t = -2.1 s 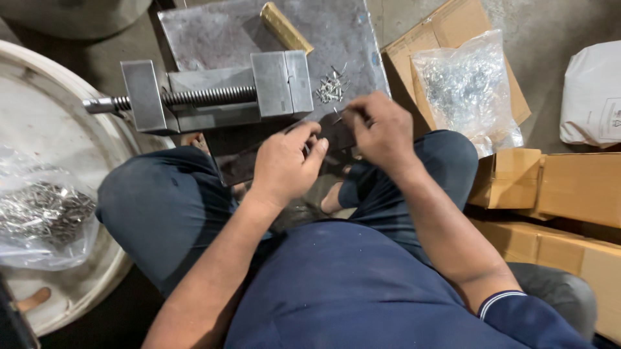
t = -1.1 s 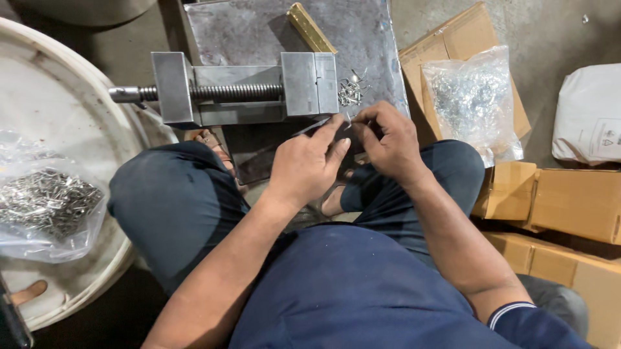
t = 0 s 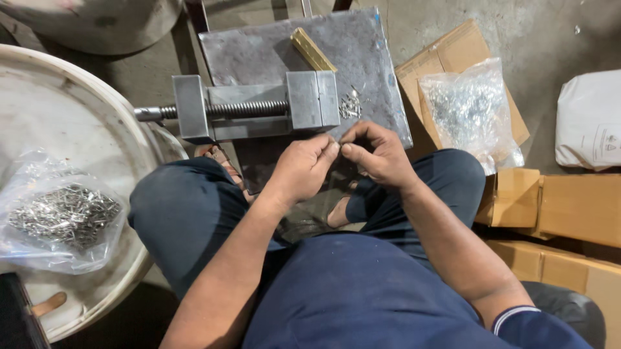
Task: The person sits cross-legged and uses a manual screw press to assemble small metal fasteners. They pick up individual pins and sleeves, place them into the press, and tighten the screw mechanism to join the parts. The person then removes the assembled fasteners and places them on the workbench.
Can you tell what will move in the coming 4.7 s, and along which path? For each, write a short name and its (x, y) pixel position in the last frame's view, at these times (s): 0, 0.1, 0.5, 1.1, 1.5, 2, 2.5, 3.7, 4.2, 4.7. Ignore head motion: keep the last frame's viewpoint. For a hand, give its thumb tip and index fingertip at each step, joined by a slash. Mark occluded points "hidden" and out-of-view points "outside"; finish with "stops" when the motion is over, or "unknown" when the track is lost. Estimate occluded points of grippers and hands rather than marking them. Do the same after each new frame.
small metal pin: (339, 143) (341, 148) (349, 112) (320, 91) (324, 94) (324, 94) hidden hidden hidden hidden
small metal pin: hidden hidden hidden hidden (332, 140) (344, 118) (320, 93) stops
small metal pin: hidden hidden hidden hidden hidden hidden hidden (338, 143) (341, 105) (325, 85)
left hand: (337, 147)/(330, 156) (336, 148)/(332, 157) (332, 144)/(335, 154) (333, 143)/(336, 154) (333, 143)/(334, 148) (335, 148)/(336, 138) (340, 150)/(337, 143) stops
right hand: (346, 151)/(346, 144) (347, 154)/(347, 149) (352, 118)/(355, 113) (324, 91)/(325, 85) (354, 132)/(352, 130) (347, 122)/(351, 118) (325, 94)/(328, 89) (345, 144)/(349, 141) (342, 110)/(347, 108) (329, 88)/(332, 81)

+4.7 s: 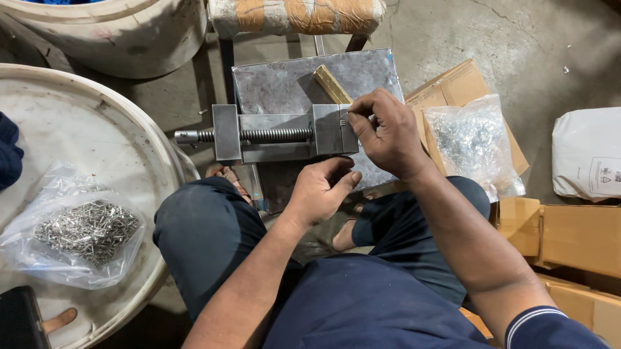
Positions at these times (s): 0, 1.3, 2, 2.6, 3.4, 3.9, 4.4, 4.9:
small metal pin: hidden (360, 147) (377, 147) (364, 171) (356, 130) (349, 127) (342, 128) (342, 128)
left hand: (359, 176)/(354, 167) (362, 181)/(356, 168) (378, 178)/(366, 164) (377, 187)/(367, 170) (362, 172)/(364, 181) (367, 174)/(368, 182) (358, 171)/(354, 172) (361, 174)/(353, 172)
right hand: (352, 116)/(355, 110) (369, 148)/(373, 139) (389, 146)/(386, 150) (373, 171)/(371, 170) (362, 132)/(367, 129) (356, 127)/(355, 121) (393, 156)/(394, 149) (372, 162)/(375, 152)

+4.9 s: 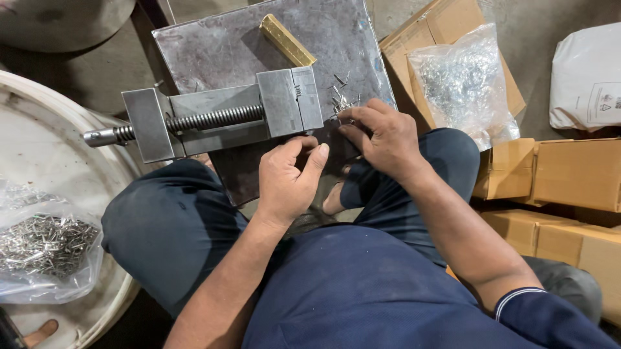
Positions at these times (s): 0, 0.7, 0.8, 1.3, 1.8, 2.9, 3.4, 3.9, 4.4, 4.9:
small metal pin: (337, 116) (334, 144) (333, 143) (331, 123) (298, 84) (294, 74) (294, 74) hidden hidden hidden
small metal pin: hidden hidden hidden hidden hidden hidden hidden (341, 116) (331, 126) (329, 133)
left hand: (325, 148)/(318, 144) (337, 158)/(333, 148) (333, 154)/(336, 151) (326, 144)/(325, 137) (332, 149)/(327, 141) (333, 151)/(328, 142) (330, 148)/(323, 140) (329, 150)/(320, 135) (328, 149)/(321, 130) (324, 147)/(325, 124)
right hand: (341, 129)/(345, 116) (344, 139)/(348, 133) (342, 143)/(346, 135) (341, 123)/(342, 116) (306, 86)/(308, 81) (318, 86)/(315, 72) (362, 116)/(363, 106) (344, 122)/(349, 114) (340, 128)/(342, 123) (336, 135)/(342, 120)

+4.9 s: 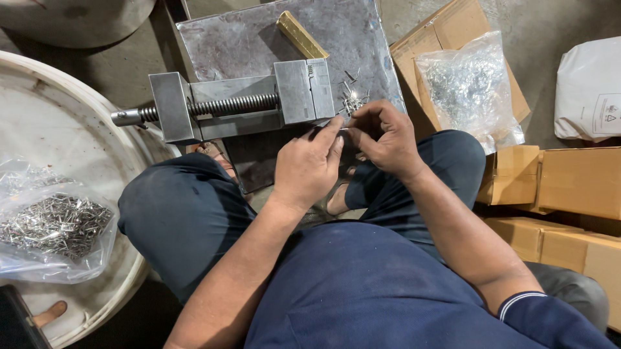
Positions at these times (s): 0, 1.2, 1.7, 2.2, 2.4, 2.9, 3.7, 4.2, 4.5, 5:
small metal pin: (344, 129) (316, 82) (315, 81) hidden hidden hidden hidden hidden hidden hidden
small metal pin: hidden hidden hidden (345, 123) (341, 127) (338, 85) (317, 75) (313, 82) hidden hidden
left hand: (340, 141)/(341, 119) (339, 142)/(336, 144) (344, 137)/(338, 145) (334, 143)/(340, 126) (331, 149)/(339, 139) (349, 147)/(344, 138) (344, 148)/(343, 139) (325, 135)/(322, 135) (326, 133)/(322, 133) (339, 139)/(336, 133)
right hand: (350, 132)/(357, 117) (322, 84)/(322, 66) (333, 86)/(330, 63) (353, 133)/(352, 118) (349, 136)/(348, 124) (344, 90)/(348, 85) (325, 81)/(324, 73) (357, 132)/(356, 123) (341, 130)/(340, 120) (346, 136)/(350, 130)

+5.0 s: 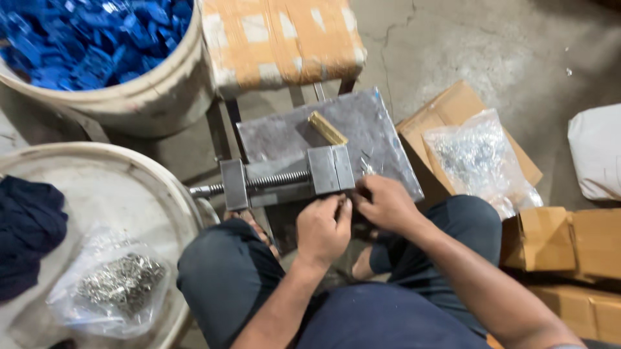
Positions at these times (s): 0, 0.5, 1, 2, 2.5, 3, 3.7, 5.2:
small metal pin: hidden (354, 202) (346, 169) (334, 163) (334, 163) (334, 163) hidden hidden
small metal pin: hidden hidden hidden hidden (362, 178) (361, 197) (356, 198) (334, 162)
left hand: (348, 202)/(346, 198) (356, 216)/(351, 216) (362, 211)/(357, 203) (355, 206)/(352, 198) (355, 206)/(354, 193) (357, 209)/(355, 199) (353, 211)/(354, 205) (356, 206)/(353, 198)
right hand: (356, 199)/(360, 194) (363, 207)/(359, 201) (352, 171)/(354, 164) (370, 188)/(372, 179) (364, 185)/(364, 184) (370, 193)/(368, 194) (363, 198)/(363, 198) (375, 172)/(376, 165)

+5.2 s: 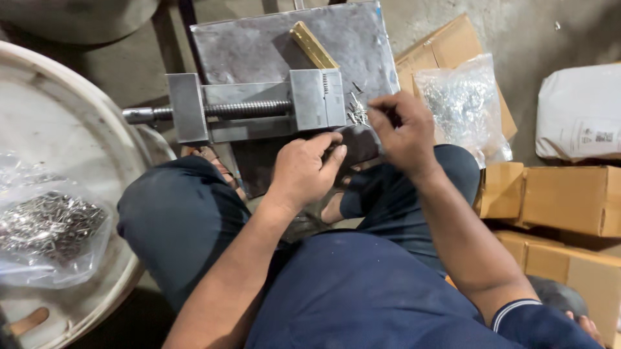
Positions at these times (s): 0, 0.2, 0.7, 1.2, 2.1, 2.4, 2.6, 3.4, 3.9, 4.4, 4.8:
small metal pin: hidden hidden hidden (356, 128) (348, 140) (344, 143) (350, 137) (331, 92) stops
left hand: (343, 149)/(341, 139) (344, 148)/(340, 139) (351, 150)/(345, 137) (347, 152)/(346, 135) (343, 147)/(342, 147) (341, 151)/(342, 141) (345, 150)/(344, 143) (352, 156)/(347, 144) stops
right hand: (370, 111)/(373, 103) (367, 133)/(368, 124) (359, 126)/(364, 122) (361, 132)/(361, 128) (359, 138)/(353, 130) (354, 147)/(354, 141) (356, 138)/(358, 134) (340, 99)/(340, 93) (338, 91)/(342, 86) stops

